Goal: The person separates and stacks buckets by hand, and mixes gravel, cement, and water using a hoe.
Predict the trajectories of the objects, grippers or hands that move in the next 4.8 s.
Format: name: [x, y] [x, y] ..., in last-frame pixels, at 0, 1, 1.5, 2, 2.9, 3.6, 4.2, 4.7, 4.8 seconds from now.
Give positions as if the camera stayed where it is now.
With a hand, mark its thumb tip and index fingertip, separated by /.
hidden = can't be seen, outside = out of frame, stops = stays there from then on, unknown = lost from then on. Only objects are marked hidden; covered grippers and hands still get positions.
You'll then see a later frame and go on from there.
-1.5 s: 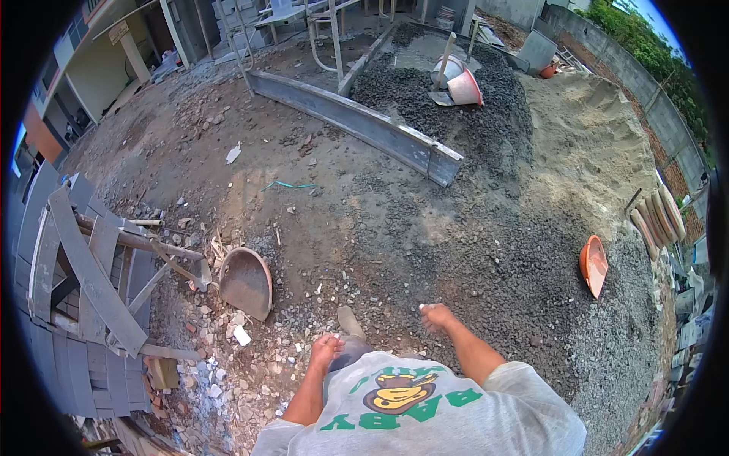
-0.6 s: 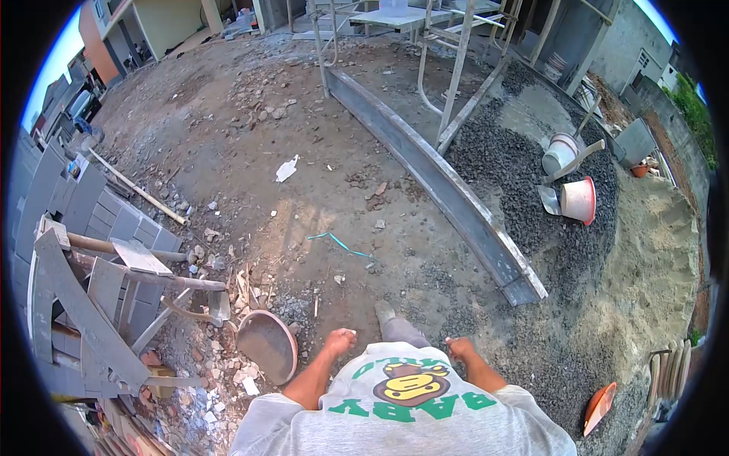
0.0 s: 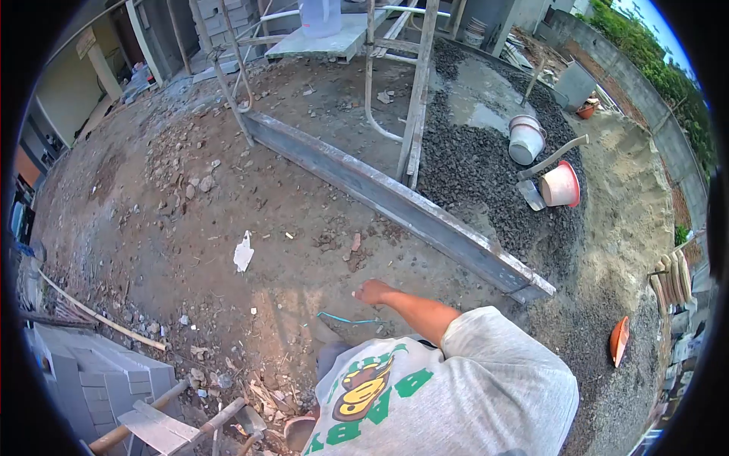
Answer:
left hand: [320, 391]/[325, 392] [179, 178]/[180, 181] [174, 129]/[175, 130] [140, 158]/[141, 163] [193, 80]/[193, 83] [218, 60]/[218, 62] [207, 88]/[208, 90] [196, 126]/[200, 129] [205, 135]/[208, 138]
right hand: [353, 295]/[364, 294] [137, 186]/[151, 192] [112, 135]/[118, 146] [194, 97]/[198, 100] [213, 80]/[217, 84] [193, 93]/[190, 98] [173, 127]/[172, 131] [155, 165]/[158, 169] [159, 173]/[161, 177]

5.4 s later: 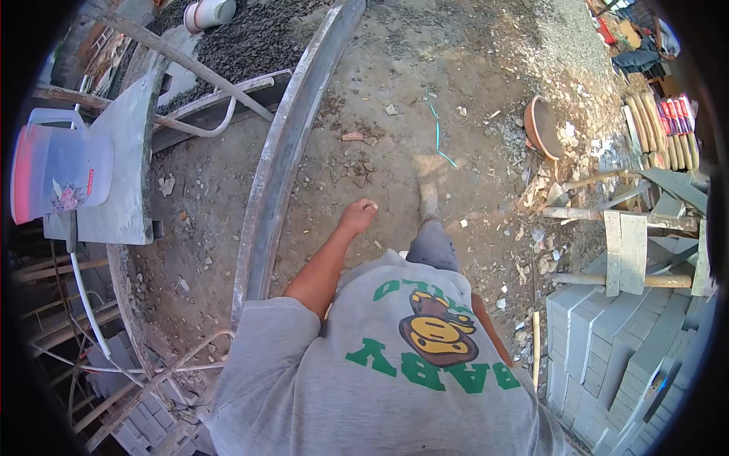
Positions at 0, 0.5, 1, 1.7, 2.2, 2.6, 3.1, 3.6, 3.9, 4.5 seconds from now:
left hand: [375, 208]/[374, 206] [378, 146]/[375, 152] outside outside outside outside outside outside outside outside
right hand: [460, 300]/[465, 299] [497, 37]/[498, 45] [472, 10]/[477, 16] outside outside outside outside outside outside outside

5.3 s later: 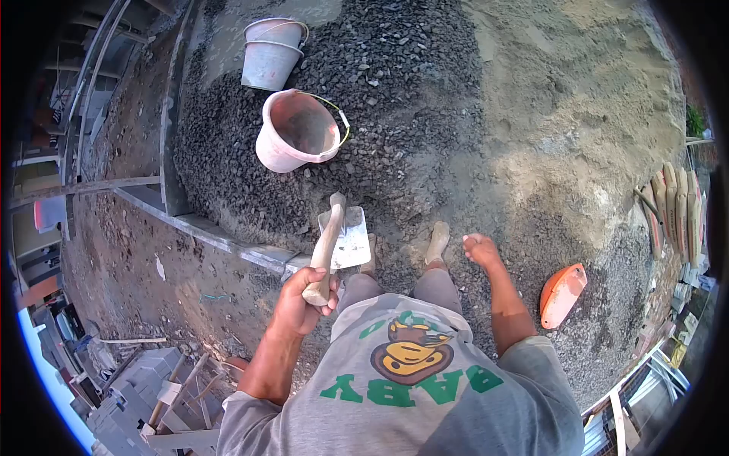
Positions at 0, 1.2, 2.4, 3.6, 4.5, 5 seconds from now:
short hoe with wooden handle: [331, 234] [485, 218] [335, 297] [271, 296] stops
left hand: [320, 270]/[335, 269] [479, 243]/[473, 233] [355, 333]/[354, 326] [376, 353]/[379, 349] [407, 268]/[408, 266] [458, 148]/[457, 149]
right hand: [465, 239]/[464, 242] [498, 240]/[499, 243] [335, 324]/[344, 322] [263, 308]/[273, 308] [494, 176]/[498, 176] [557, 93]/[554, 98]

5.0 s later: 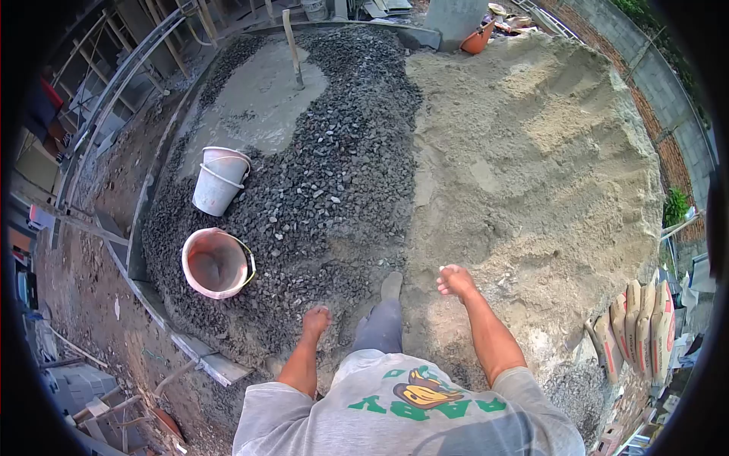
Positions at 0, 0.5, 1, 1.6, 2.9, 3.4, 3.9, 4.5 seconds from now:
left hand: [325, 316]/[328, 316] [403, 166]/[405, 170] [428, 62]/[430, 69] [405, 42]/[406, 45] outside outside outside outside
right hand: [441, 269]/[439, 273] [453, 193]/[451, 203] [477, 70]/[478, 78] [443, 18]/[443, 23] outside outside outside outside

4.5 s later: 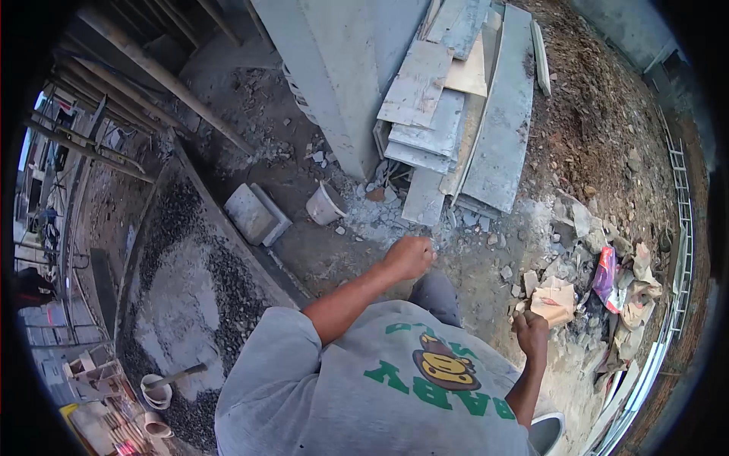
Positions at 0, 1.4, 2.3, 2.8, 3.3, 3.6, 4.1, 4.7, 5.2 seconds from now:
cement-stained pale bucket with wire handle: [326, 204] [298, 207] outside outside outside outside hidden hidden hidden
left hand: [431, 254]/[426, 252] [262, 250]/[264, 255] outside outside [527, 455]/[529, 449] outside/[542, 449] [264, 365]/[262, 372] [238, 180]/[238, 182] [200, 125]/[208, 133]
right hand: [518, 314]/[519, 326] [299, 205]/[303, 202] [279, 297]/[276, 296] [375, 374]/[368, 375] [371, 353]/[363, 350] [377, 358]/[371, 353] [310, 259]/[311, 253] [286, 149]/[293, 152] [302, 103]/[307, 113]

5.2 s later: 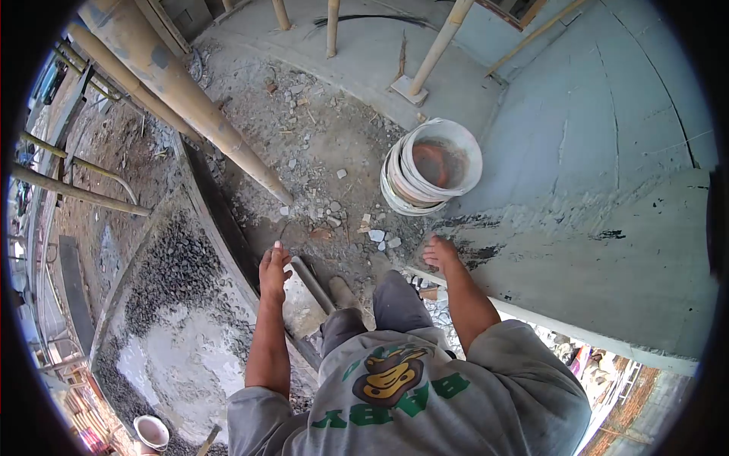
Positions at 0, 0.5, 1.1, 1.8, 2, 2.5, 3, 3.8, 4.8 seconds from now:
stack of white and pink buckets: [439, 161] [439, 161] [436, 165] [462, 145] [390, 193] [263, 423] [301, 450] [322, 390] hidden
left hand: [280, 245]/[285, 247] [374, 165]/[370, 174] [398, 151]/[397, 152] [420, 159]/[406, 152] [347, 229]/[327, 219] [274, 438]/[275, 439] [319, 432]/[321, 442] [295, 290]/[293, 292] [394, 194]/[383, 208]
right hand: [432, 234]/[427, 242] [481, 189]/[469, 191] [480, 177]/[469, 180] [522, 134]/[509, 136] [435, 126]/[424, 132] [275, 356]/[283, 353] [332, 261]/[340, 262] [421, 209]/[421, 217] [431, 195]/[446, 198]

